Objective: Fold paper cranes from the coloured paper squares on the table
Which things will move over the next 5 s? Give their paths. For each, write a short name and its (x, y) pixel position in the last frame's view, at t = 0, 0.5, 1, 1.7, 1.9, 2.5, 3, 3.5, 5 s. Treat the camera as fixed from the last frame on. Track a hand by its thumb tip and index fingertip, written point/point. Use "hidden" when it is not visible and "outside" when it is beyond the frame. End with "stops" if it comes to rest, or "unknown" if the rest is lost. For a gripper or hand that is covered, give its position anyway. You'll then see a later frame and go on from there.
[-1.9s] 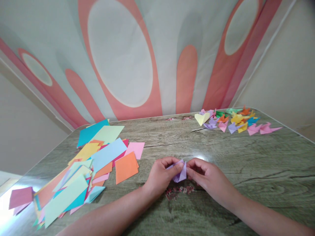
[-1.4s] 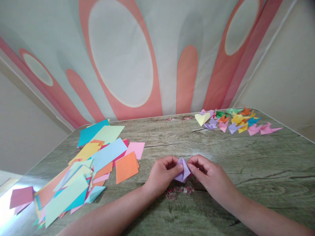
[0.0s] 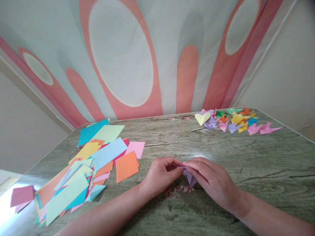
folded lavender origami paper: (190, 175) (189, 169) (187, 170) (194, 179) (193, 179) (195, 181) (192, 170) (183, 166) (184, 170)
left hand: (185, 169)/(186, 170) (185, 175)/(183, 175) (182, 169)/(184, 172) (182, 172)/(185, 175) (182, 173)/(184, 177) (183, 172)/(192, 161) (183, 167)/(181, 169) (181, 165)/(176, 166) (179, 166)/(179, 162)
right hand: (191, 171)/(182, 166) (189, 172)/(184, 166) (190, 168)/(189, 172) (189, 169)/(190, 176) (188, 169)/(189, 177) (189, 168)/(191, 173) (194, 156)/(191, 163) (191, 165)/(187, 163) (191, 165)/(186, 169)

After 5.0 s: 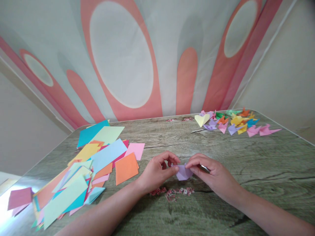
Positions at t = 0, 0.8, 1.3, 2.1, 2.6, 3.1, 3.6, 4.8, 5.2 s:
left hand: (179, 168)/(179, 164) (182, 176)/(182, 171) (182, 176)/(181, 169) (183, 167)/(180, 159) (183, 165)/(182, 165) (185, 166)/(182, 168) (186, 167)/(186, 164) (182, 165)/(180, 165) (181, 163)/(179, 164)
right hand: (191, 167)/(186, 171) (189, 174)/(185, 171) (187, 176)/(184, 172) (187, 170)/(186, 164) (188, 166)/(185, 166) (187, 166)/(187, 171) (188, 167)/(187, 168) (187, 177)/(184, 172) (188, 175)/(185, 177)

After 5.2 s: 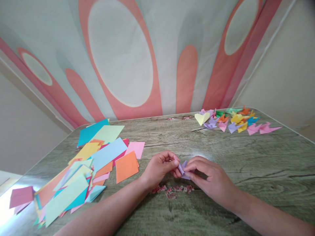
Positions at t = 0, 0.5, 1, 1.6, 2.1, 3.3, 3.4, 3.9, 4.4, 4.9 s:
folded lavender origami paper: (184, 172) (187, 168) (186, 170) (186, 172) (186, 178) (185, 162) (185, 162) (183, 165) (184, 167) (186, 167)
left hand: (181, 161)/(179, 163) (191, 175)/(186, 166) (185, 166)/(182, 167) (184, 166)/(184, 168) (185, 170)/(185, 173) (185, 167)/(180, 163) (185, 165)/(181, 165) (184, 167)/(182, 167) (187, 166)/(185, 169) (191, 173)/(187, 171)
right hand: (188, 173)/(184, 175) (191, 169)/(187, 171) (190, 167)/(186, 158) (189, 167)/(187, 168) (189, 169)/(190, 176) (189, 165)/(189, 167) (188, 165)/(188, 167) (186, 166)/(186, 169) (185, 166)/(187, 172) (187, 166)/(189, 169)

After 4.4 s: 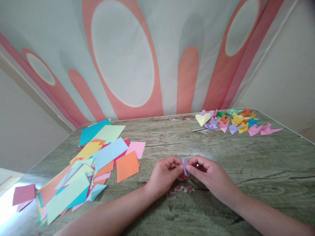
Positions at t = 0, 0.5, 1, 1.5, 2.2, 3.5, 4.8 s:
folded lavender origami paper: (185, 167) (187, 167) (186, 169) (189, 171) (182, 161) (182, 169) (185, 169)
left hand: (188, 166)/(186, 169) (192, 173)/(188, 171) (184, 174)/(183, 178) (192, 176)/(191, 177) (182, 158)/(180, 165) (183, 165)/(185, 162) (182, 164)/(183, 165)
right hand: (186, 166)/(188, 172) (188, 166)/(189, 169) (186, 168)/(187, 171) (190, 164)/(191, 172) (188, 168)/(191, 175) (187, 167)/(184, 166) (187, 165)/(186, 165)

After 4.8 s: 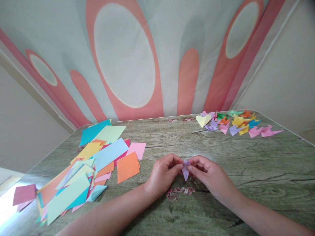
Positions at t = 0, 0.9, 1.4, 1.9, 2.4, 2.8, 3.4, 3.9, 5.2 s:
folded lavender origami paper: (186, 170) (187, 169) (187, 168) (185, 173) (176, 175) (172, 192) (170, 192) (170, 193) (173, 193)
left hand: (183, 165)/(183, 166) (188, 168)/(184, 171) (187, 166)/(184, 168) (186, 171)/(184, 176) (168, 175)/(168, 169) outside/(165, 202) outside/(169, 201) outside/(167, 201) (167, 201)/(165, 198)
right hand: (187, 167)/(186, 166) (187, 168)/(187, 173) (185, 169)/(185, 172) (183, 175)/(186, 181) (174, 175)/(176, 172) (169, 192)/(167, 190) (173, 224)/(165, 197) (174, 220)/(171, 191) (185, 199)/(181, 203)

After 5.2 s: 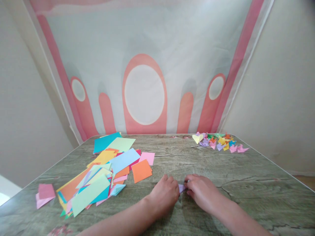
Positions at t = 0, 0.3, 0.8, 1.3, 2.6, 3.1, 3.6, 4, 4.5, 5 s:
folded lavender origami paper: (181, 188) (178, 185) (171, 163) (172, 170) (175, 169) stops
left hand: (177, 194)/(175, 193) (176, 180)/(177, 185) (170, 161)/(173, 166) (172, 168)/(173, 170) (173, 171)/(175, 164) (174, 169)/(173, 167) (174, 169)/(172, 168) (174, 168)/(171, 170) (176, 170)/(174, 170) (176, 170)/(173, 173)
right hand: (191, 190)/(188, 194) (182, 184)/(182, 191) (174, 163)/(171, 169) (176, 172)/(173, 169) (179, 167)/(175, 165) (176, 170)/(174, 166) (176, 170)/(175, 169) (176, 168)/(176, 171) (175, 168)/(178, 169) (175, 168)/(175, 170)

